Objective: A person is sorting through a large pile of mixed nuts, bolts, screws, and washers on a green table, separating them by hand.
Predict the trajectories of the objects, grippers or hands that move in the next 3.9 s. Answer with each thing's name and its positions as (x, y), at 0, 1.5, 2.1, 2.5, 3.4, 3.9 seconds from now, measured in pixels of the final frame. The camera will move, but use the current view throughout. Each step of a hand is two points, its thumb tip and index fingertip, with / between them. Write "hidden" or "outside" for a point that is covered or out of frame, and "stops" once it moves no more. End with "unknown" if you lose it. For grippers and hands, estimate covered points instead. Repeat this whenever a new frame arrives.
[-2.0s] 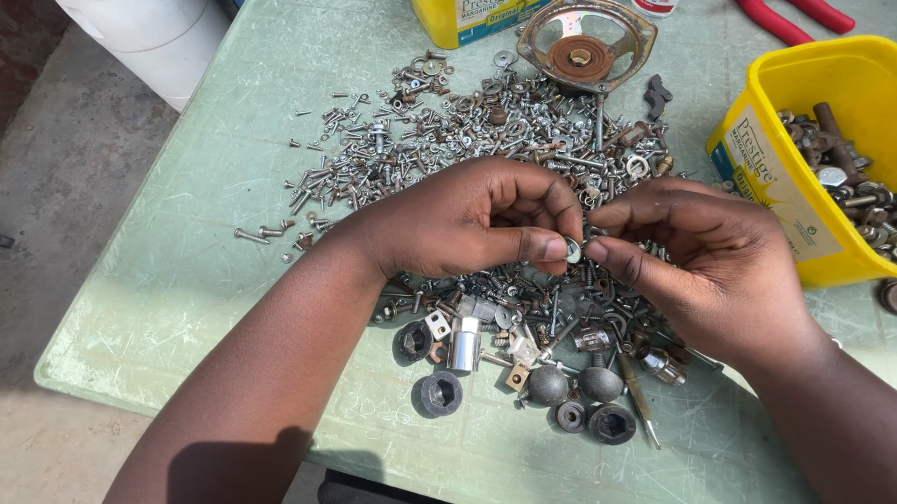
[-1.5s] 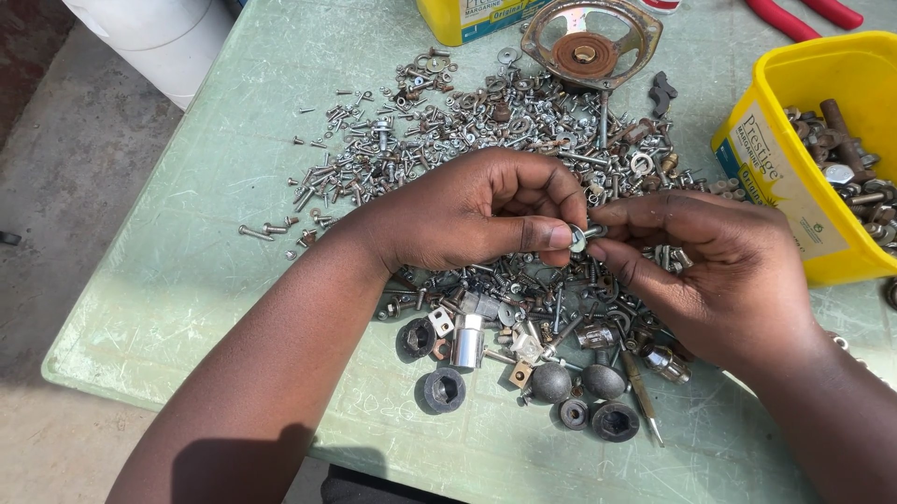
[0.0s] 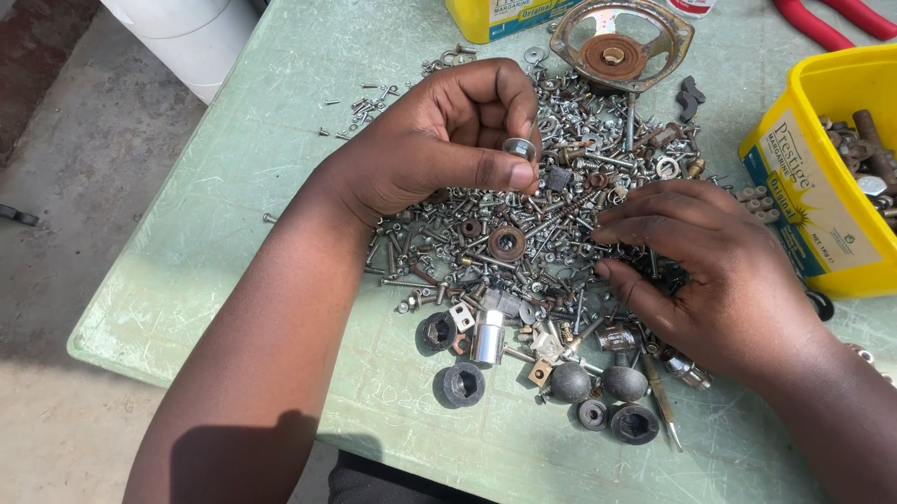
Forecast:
silver bolt with washer: (519, 148) (510, 165) (508, 157) stops
large rusty washer: (506, 244) hidden hidden hidden (626, 275) hidden
left hand: (530, 181)/(515, 138) (524, 193)/(519, 166) (529, 181)/(521, 160) (521, 172)/(512, 155) stops
right hand: (600, 266)/(597, 234) (610, 257)/(606, 246) (568, 283)/(565, 253) (578, 261)/(578, 233) (614, 242)/(609, 190) (574, 297)/(557, 240)

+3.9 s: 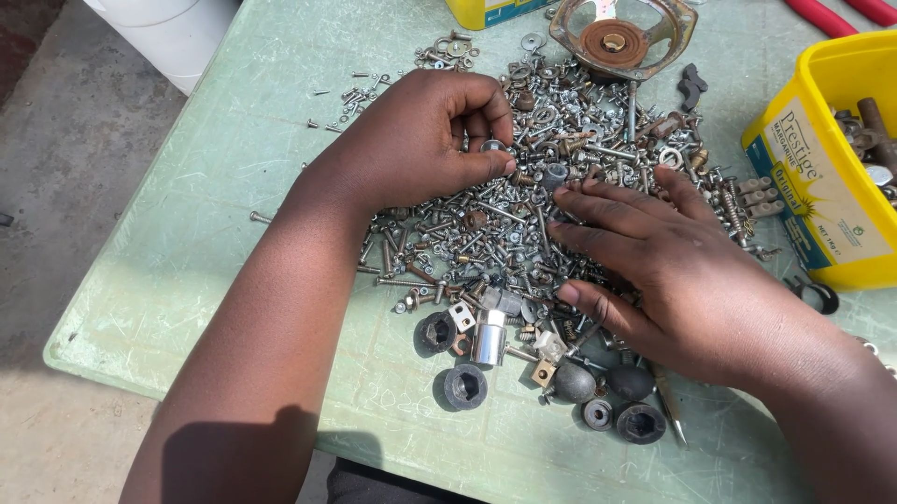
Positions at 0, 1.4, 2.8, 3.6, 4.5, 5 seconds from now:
silver bolt with washer: (493, 147) (494, 149) (486, 160) (435, 155) (409, 91) (416, 101)
left hand: (509, 168)/(499, 149) (511, 171)/(503, 151) (495, 177)/(490, 159) (444, 178)/(436, 163) (420, 107)/(423, 93) (440, 122)/(425, 105)
right hand: (569, 295)/(550, 235) (530, 362)/(514, 289) (533, 285)/(521, 208) (526, 253)/(500, 211) (532, 211)/(515, 177) (483, 260)/(446, 216)

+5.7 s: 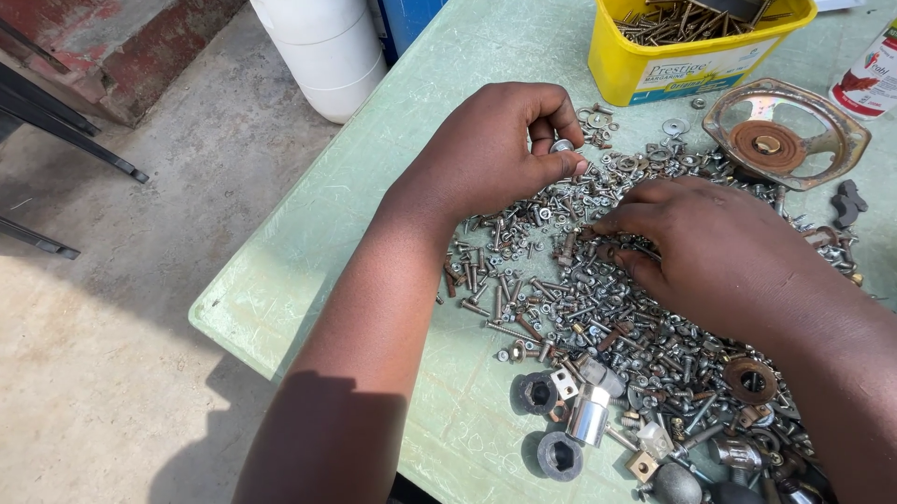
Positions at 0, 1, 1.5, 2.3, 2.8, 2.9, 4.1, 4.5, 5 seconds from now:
silver bolt with washer: (562, 147) (559, 143) (560, 143) (559, 146) (567, 160) (568, 164) (640, 130) (647, 161) (647, 162)
left hand: (581, 168)/(572, 148) (582, 162)/(573, 143) (581, 164)/(574, 147) (576, 169)/(572, 148) (577, 183)/(576, 157) (579, 187)/(576, 161) (610, 144)/(637, 120) (620, 174)/(644, 156) (621, 172)/(653, 150)
right hand: (623, 258)/(592, 231) (600, 283)/(578, 267) (556, 320)/(529, 301) (530, 356)/(516, 332) (515, 347)/(531, 326) (508, 347)/(526, 324) (689, 116)/(680, 91) (689, 125)/(668, 147) (683, 164)/(675, 185)

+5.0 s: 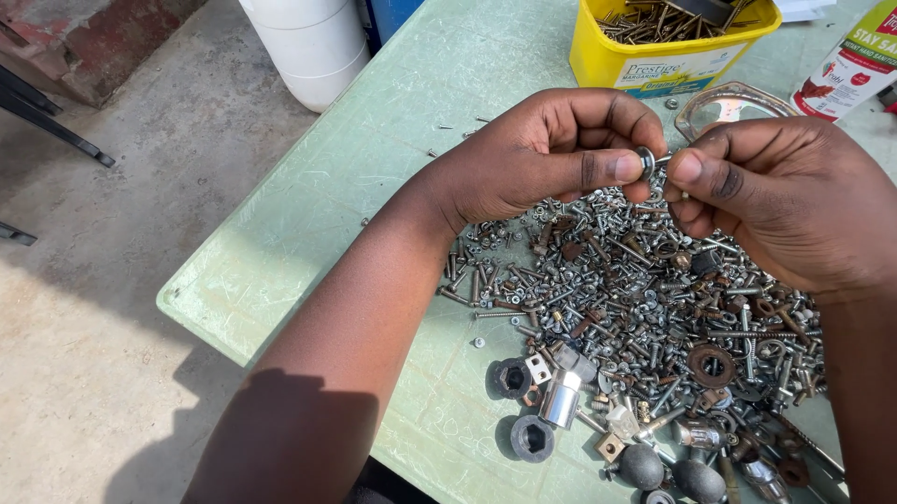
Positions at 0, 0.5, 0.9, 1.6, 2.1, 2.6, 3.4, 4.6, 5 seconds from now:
left hand: (632, 170)/(663, 150) (650, 178)/(667, 155) (654, 182)/(671, 163) (644, 160)/(663, 140) (651, 177)/(667, 161) (644, 167)/(662, 148) (644, 169)/(663, 151) (635, 161)/(651, 143) (643, 169)/(659, 150)
right hand: (682, 165)/(673, 186) (692, 112)/(688, 156) (701, 114)/(692, 130) (680, 162)/(684, 131) (688, 137)/(710, 116) (684, 152)/(698, 124) (689, 137)/(703, 108) (691, 156)/(711, 114) (702, 137)/(713, 112)

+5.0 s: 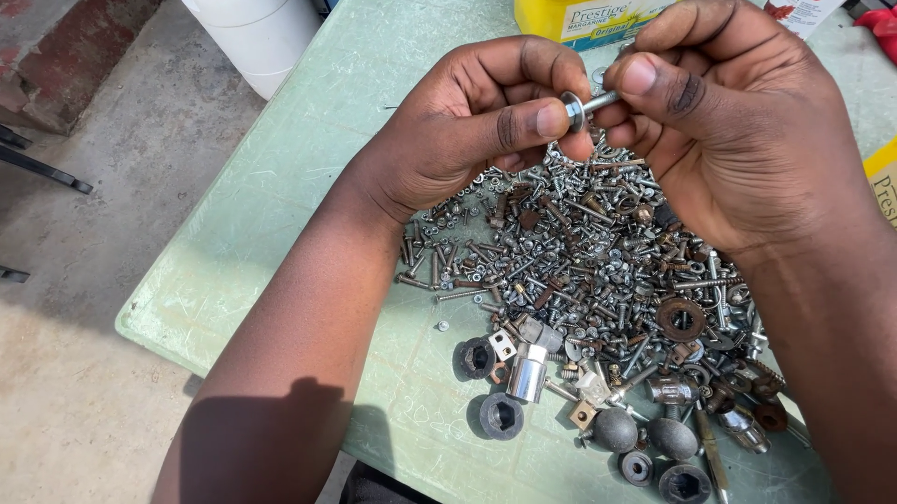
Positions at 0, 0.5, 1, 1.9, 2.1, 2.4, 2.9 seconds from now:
silver bolt with washer: (584, 108) (584, 102) (594, 126) (592, 122) (591, 133) (600, 138) (593, 147)
left hand: (562, 119)/(583, 95) (563, 115)/(577, 92) (579, 138)/(594, 113) (571, 134)/(591, 112) (576, 142)/(595, 120) (579, 149)/(600, 130) (574, 159)/(591, 133)
right hand: (632, 74)/(642, 45) (631, 76)/(655, 57) (617, 69)/(630, 103) (654, 79)/(601, 95) (625, 99)/(616, 144) (648, 51)/(617, 154) (626, 112)/(608, 176)

